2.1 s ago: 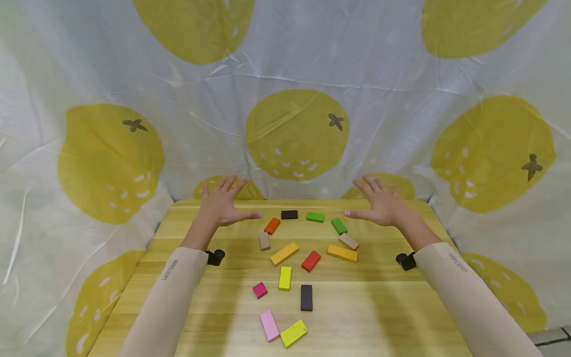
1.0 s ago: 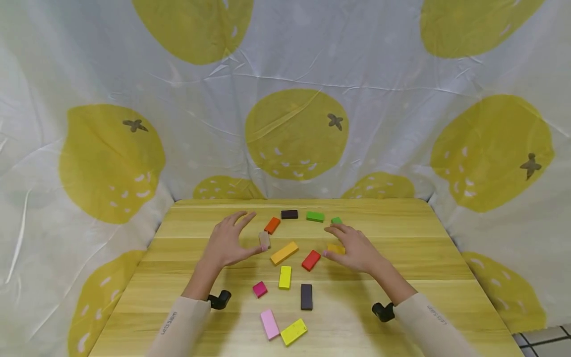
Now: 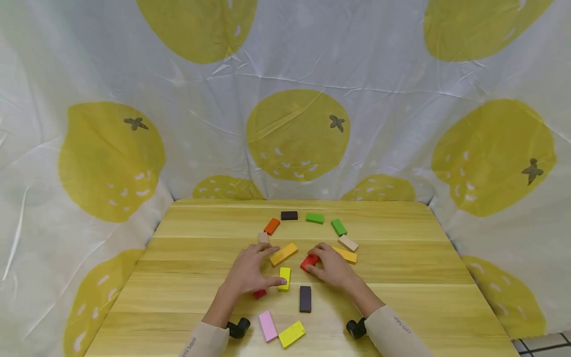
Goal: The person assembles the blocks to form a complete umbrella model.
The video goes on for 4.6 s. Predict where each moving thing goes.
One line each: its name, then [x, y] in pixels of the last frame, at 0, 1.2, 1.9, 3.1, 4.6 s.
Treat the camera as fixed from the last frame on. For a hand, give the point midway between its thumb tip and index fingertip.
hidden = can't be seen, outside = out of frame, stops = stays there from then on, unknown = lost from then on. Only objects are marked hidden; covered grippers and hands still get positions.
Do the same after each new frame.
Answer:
yellow block: [285, 278] [285, 277] [288, 280] [294, 281] [303, 283]
left hand: [277, 265] [282, 279] [284, 279] [287, 279] [296, 281]

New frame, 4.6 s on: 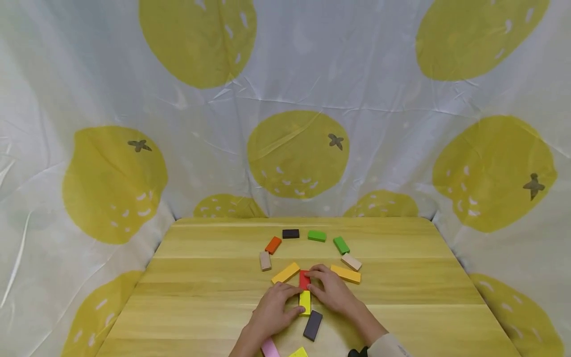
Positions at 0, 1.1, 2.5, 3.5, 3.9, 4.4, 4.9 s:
right hand: [300, 281] [300, 280] [307, 298] [306, 327] [303, 330] [299, 326] [298, 324]

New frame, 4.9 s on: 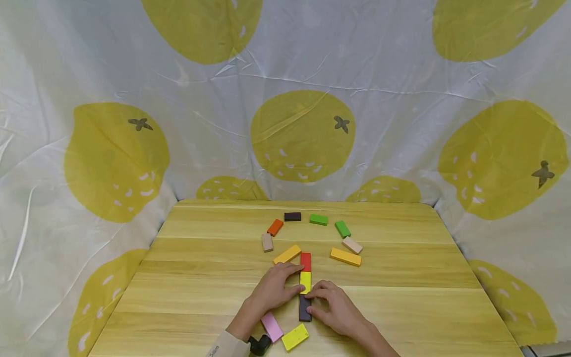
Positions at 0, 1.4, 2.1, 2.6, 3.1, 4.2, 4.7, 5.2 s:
long yellow-orange block: [346, 256] [346, 256] [339, 254] [334, 250] [327, 247] [313, 246] stops
right hand: [299, 305] [313, 282] [331, 264] [327, 261] [321, 256] [309, 252] [307, 255] [306, 257]

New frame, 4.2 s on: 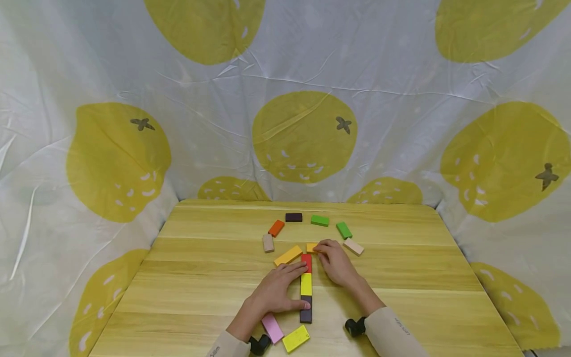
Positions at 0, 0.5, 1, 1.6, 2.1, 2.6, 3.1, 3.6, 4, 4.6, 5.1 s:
right hand: [310, 253] [308, 256] [308, 258] [305, 260] [304, 262] [303, 269] stops

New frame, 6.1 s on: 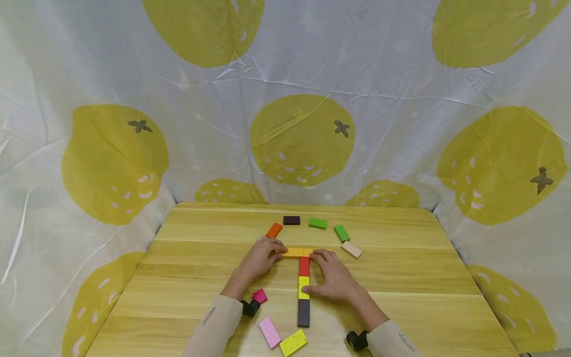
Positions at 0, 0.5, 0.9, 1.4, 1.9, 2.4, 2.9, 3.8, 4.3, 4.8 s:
long yellow-orange block: [291, 253] [289, 252] [289, 252] [279, 246] stops
plain wooden block: [352, 250] [352, 250] [352, 250] [352, 250] [352, 250] [352, 250] [348, 250] [342, 249] [339, 248] [337, 249]
left hand: [279, 255] [279, 255] [280, 255] [293, 263] [298, 271] [301, 274] stops
right hand: [300, 272] [300, 272] [300, 270] [310, 262] [325, 256] [339, 252] [345, 253] [336, 252] [332, 252] [330, 252]

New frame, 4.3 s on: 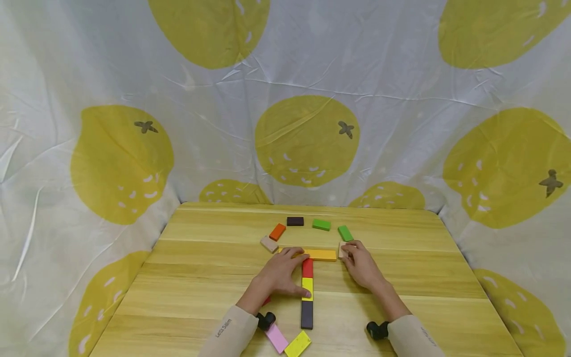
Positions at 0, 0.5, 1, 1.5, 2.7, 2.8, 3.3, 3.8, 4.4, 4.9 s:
green block: [345, 233] [345, 233] [345, 233] [345, 233] [344, 232] [344, 233] [342, 232] [337, 232] stops
right hand: [336, 253] [333, 254] [333, 254] [334, 252] [339, 234] [339, 234] [339, 234] [333, 232] [328, 231] [328, 233]

